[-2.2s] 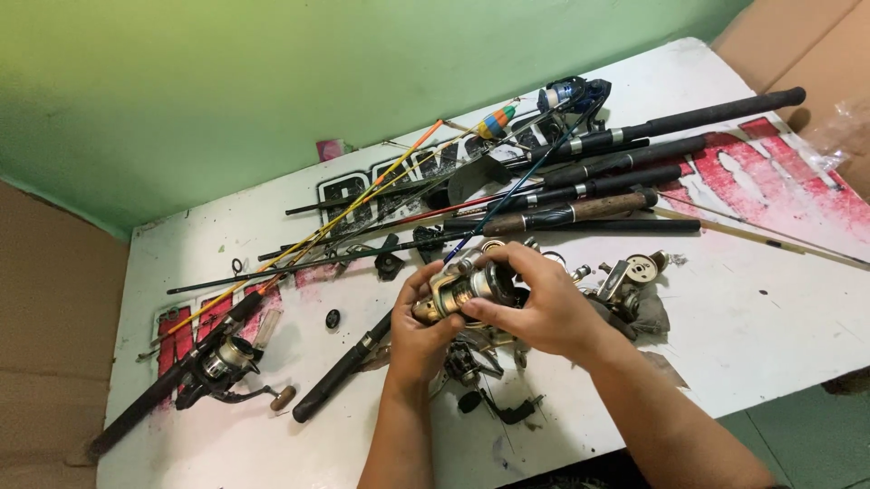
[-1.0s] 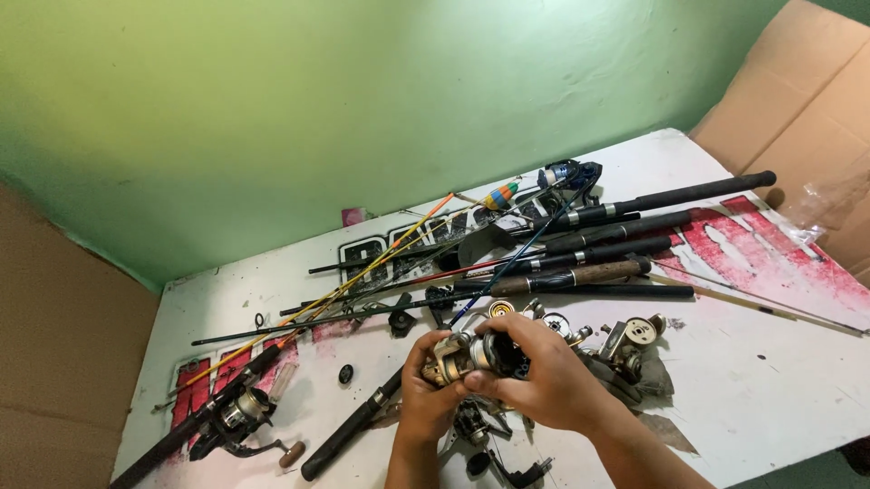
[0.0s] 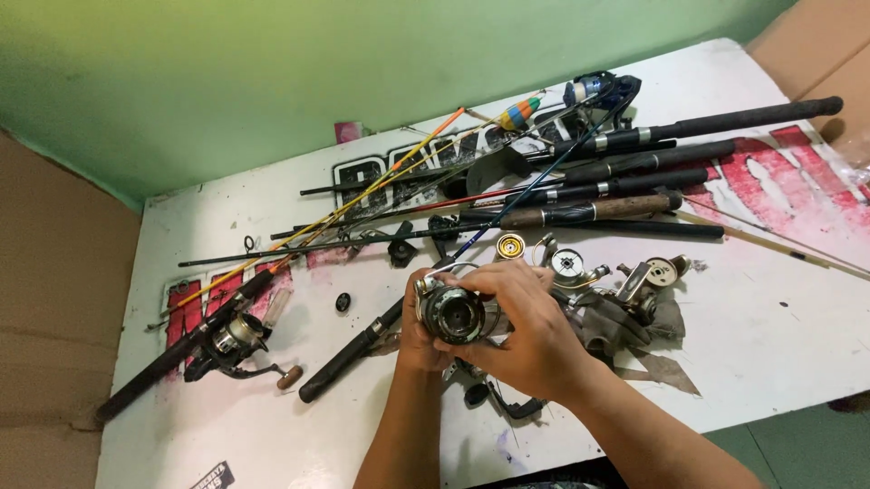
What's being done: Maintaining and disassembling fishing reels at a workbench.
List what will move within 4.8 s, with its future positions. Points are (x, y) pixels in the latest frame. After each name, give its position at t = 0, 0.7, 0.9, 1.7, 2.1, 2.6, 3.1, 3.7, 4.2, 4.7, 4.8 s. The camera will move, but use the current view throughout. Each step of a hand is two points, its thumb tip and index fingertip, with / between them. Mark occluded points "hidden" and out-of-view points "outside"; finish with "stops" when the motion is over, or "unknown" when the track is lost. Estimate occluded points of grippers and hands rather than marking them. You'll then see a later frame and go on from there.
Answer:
metallic spinning reel body: (434, 306) (431, 314) (430, 301) (421, 290) (431, 284) (441, 283) (456, 299) (460, 287) stops
silver reel spool: (455, 316) (456, 326) (477, 308) hidden hidden hidden hidden hidden hidden hidden hidden
black reel spool: hidden hidden hidden (529, 306) (524, 305) (532, 296) (520, 271) (519, 281) (511, 286) (498, 292) (496, 292)
left hand: (436, 316)/(430, 270) (432, 326)/(428, 273) (430, 332)/(428, 274) (392, 285)/(409, 255) (406, 281)/(415, 254) (420, 285)/(415, 260) (447, 301)/(434, 269) (478, 299)/(450, 266) (470, 296)/(448, 266) (456, 303)/(445, 267) (451, 302)/(444, 263)
right hand: (437, 340)/(452, 284) (425, 346)/(452, 296) (449, 334)/(470, 278) (587, 336)/(562, 305) (531, 330)/(530, 291) (537, 324)/(530, 280) (520, 301)/(527, 233) (514, 300)/(507, 254) (505, 311)/(507, 261) (487, 322)/(489, 260) (483, 324)/(491, 253)

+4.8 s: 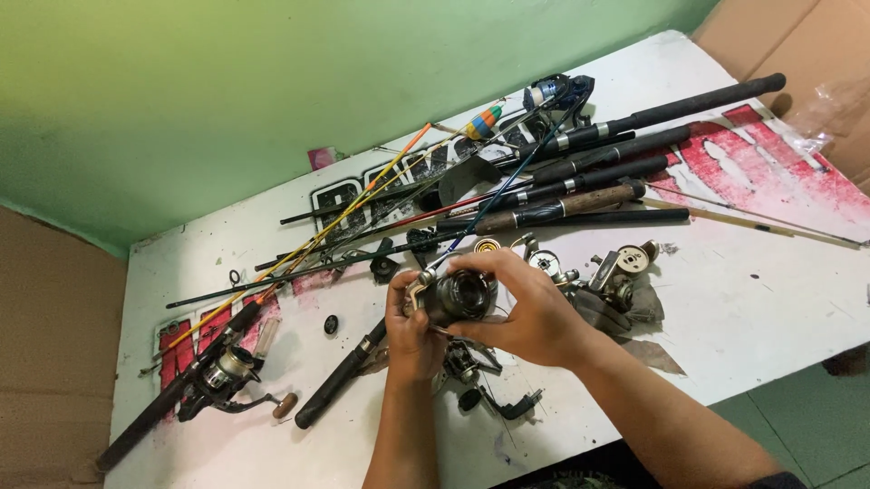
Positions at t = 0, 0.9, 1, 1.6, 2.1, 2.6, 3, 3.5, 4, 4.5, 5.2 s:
metallic spinning reel body: (427, 297) (426, 301) (427, 299) (432, 304) (434, 307) (447, 318) (456, 332) (428, 323) (426, 331) (451, 334) (392, 331)
black reel spool: (462, 296) (449, 298) (451, 297) (454, 299) (459, 303) (471, 308) (478, 318) (438, 299) (429, 313) (473, 318) (397, 312)
left hand: (423, 310)/(416, 274) (421, 317)/(417, 271) (420, 321)/(423, 271) (437, 321)/(439, 277) (452, 330)/(435, 281) (472, 336)/(447, 293) (478, 351)/(455, 309) (453, 330)/(426, 293) (452, 349)/(428, 305) (486, 357)/(458, 301) (421, 345)/(380, 313)
right hand: (452, 328)/(451, 259) (458, 322)/(452, 278) (457, 323)/(452, 279) (466, 322)/(457, 278) (475, 327)/(465, 287) (489, 319)/(484, 289) (485, 335)/(473, 298) (470, 334)/(468, 313) (482, 331)/(478, 294) (482, 345)/(464, 298) (570, 269)/(564, 241)

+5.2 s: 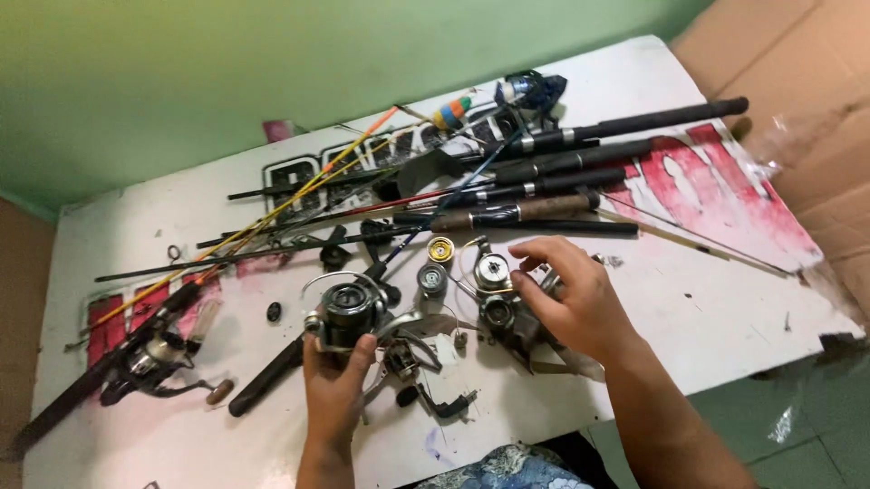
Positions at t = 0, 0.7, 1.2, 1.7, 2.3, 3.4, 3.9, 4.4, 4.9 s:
metallic spinning reel body: (343, 326) (349, 325) (357, 322) (355, 322) (365, 316) (376, 314) (373, 314) (375, 317) (377, 325)
black reel spool: (349, 306) (355, 307) (362, 305) (362, 304) (376, 299) hidden hidden hidden hidden
gray sandpaper piece: (536, 333) (527, 338) (512, 320) (493, 279) (392, 285) (390, 316) (393, 315) stops
left hand: (369, 342)/(332, 306) (372, 341)/(341, 305) (380, 340)/(348, 302) (378, 340)/(349, 306) (386, 333)/(373, 307) (397, 336)/(382, 303) (398, 338)/(381, 299) (393, 339)/(378, 300) (393, 348)/(385, 305)
right hand: (517, 280)/(512, 252) (523, 339)/(523, 306) (542, 327)/(537, 332) (515, 265)/(520, 253) (424, 334)/(393, 296) (414, 345)/(395, 322) (411, 336)/(403, 323) (419, 328)/(406, 306) (417, 328)/(411, 309)

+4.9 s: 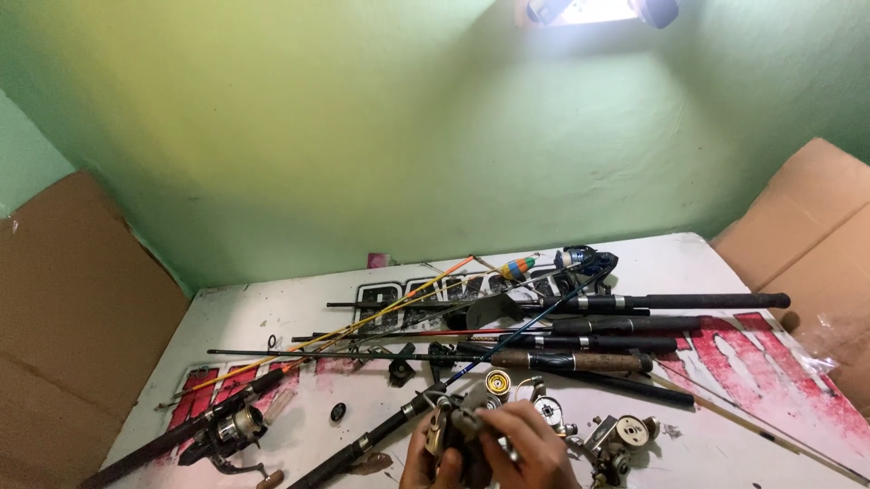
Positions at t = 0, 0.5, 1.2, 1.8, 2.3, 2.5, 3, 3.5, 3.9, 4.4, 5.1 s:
metallic spinning reel body: (439, 429) (432, 418) (438, 431) (435, 428) (430, 423) (437, 433) (437, 445) (433, 448) (436, 451) (433, 453) (435, 463)
black reel spool: hidden hidden (456, 425) (451, 422) (447, 406) (457, 419) (455, 437) (451, 434) (460, 432) (459, 433) (460, 446)
gray sandpaper piece: (469, 418) (462, 415) (471, 414) (467, 414) (468, 425) (494, 394) (472, 421) (474, 433) (488, 440) (485, 443) (484, 451)
left hand: (451, 454)/(448, 412) (449, 439)/(439, 403) (454, 449)/(445, 409) (450, 447)/(441, 404) (442, 437)/(430, 400) (446, 452)/(437, 411) (472, 458)/(458, 422) (454, 464)/(451, 424) (458, 469)/(454, 425) (457, 468)/(448, 426) (463, 482)/(453, 432)
right hand: (481, 436)/(480, 415) (471, 443)/(467, 429) (486, 434)/(481, 411) (483, 431)/(477, 410) (478, 450)/(472, 432) (506, 417)/(503, 392) (497, 447)/(476, 420) (499, 457)/(482, 434) (499, 456)/(482, 430) (492, 450)/(487, 434) (498, 463)/(481, 441)

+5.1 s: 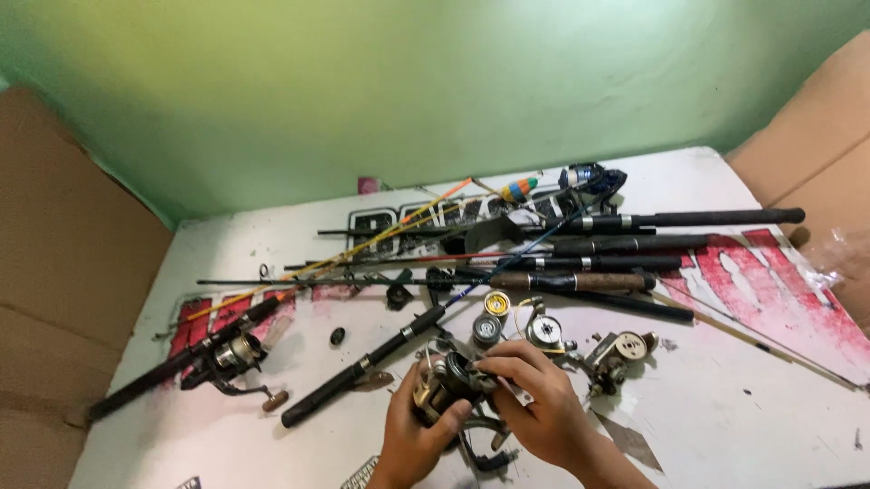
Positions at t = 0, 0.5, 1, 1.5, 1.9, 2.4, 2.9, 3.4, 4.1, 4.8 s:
gray sandpaper piece: (483, 379) (473, 360) (475, 372) stops

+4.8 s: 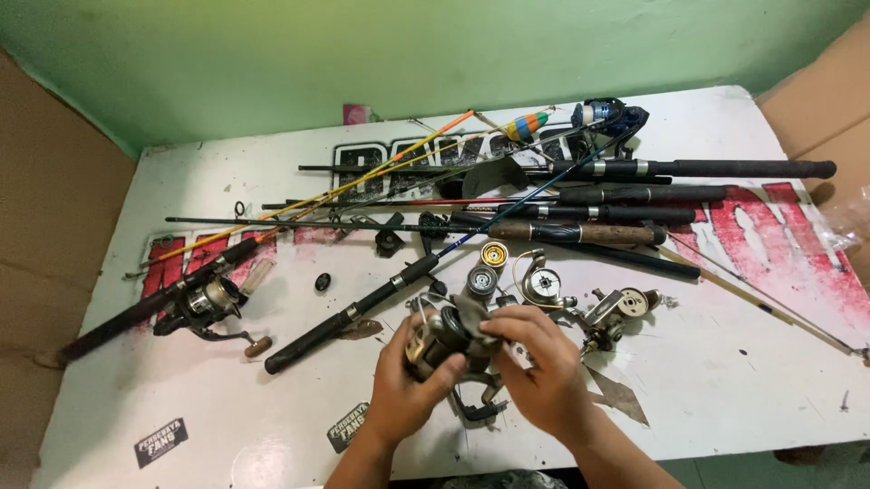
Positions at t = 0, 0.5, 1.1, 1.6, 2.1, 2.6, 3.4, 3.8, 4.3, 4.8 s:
metallic spinning reel body: (427, 349) (430, 345) (427, 304) (434, 298) (438, 303) (436, 313) stops
black reel spool: (450, 331) (456, 326) (448, 291) (455, 287) (455, 296) stops
gray sandpaper piece: (474, 323) (474, 315) (477, 294) (483, 295) (477, 298) (485, 300) (472, 306) (475, 309) (473, 308) (480, 309)
left hand: (455, 363)/(442, 316) (457, 359)/(447, 314) (459, 315)/(446, 278) (461, 303)/(446, 271) (467, 315)/(448, 279) (463, 323)/(446, 281) (467, 328)/(452, 290) (462, 326)/(443, 285) stops
right hand: (487, 346)/(487, 326) (493, 335)/(484, 322) (494, 313)/(484, 292) (495, 303)/(489, 280) (485, 307)/(483, 283) (490, 313)/(488, 290) (478, 326)/(473, 299) (486, 324)/(480, 297) stops

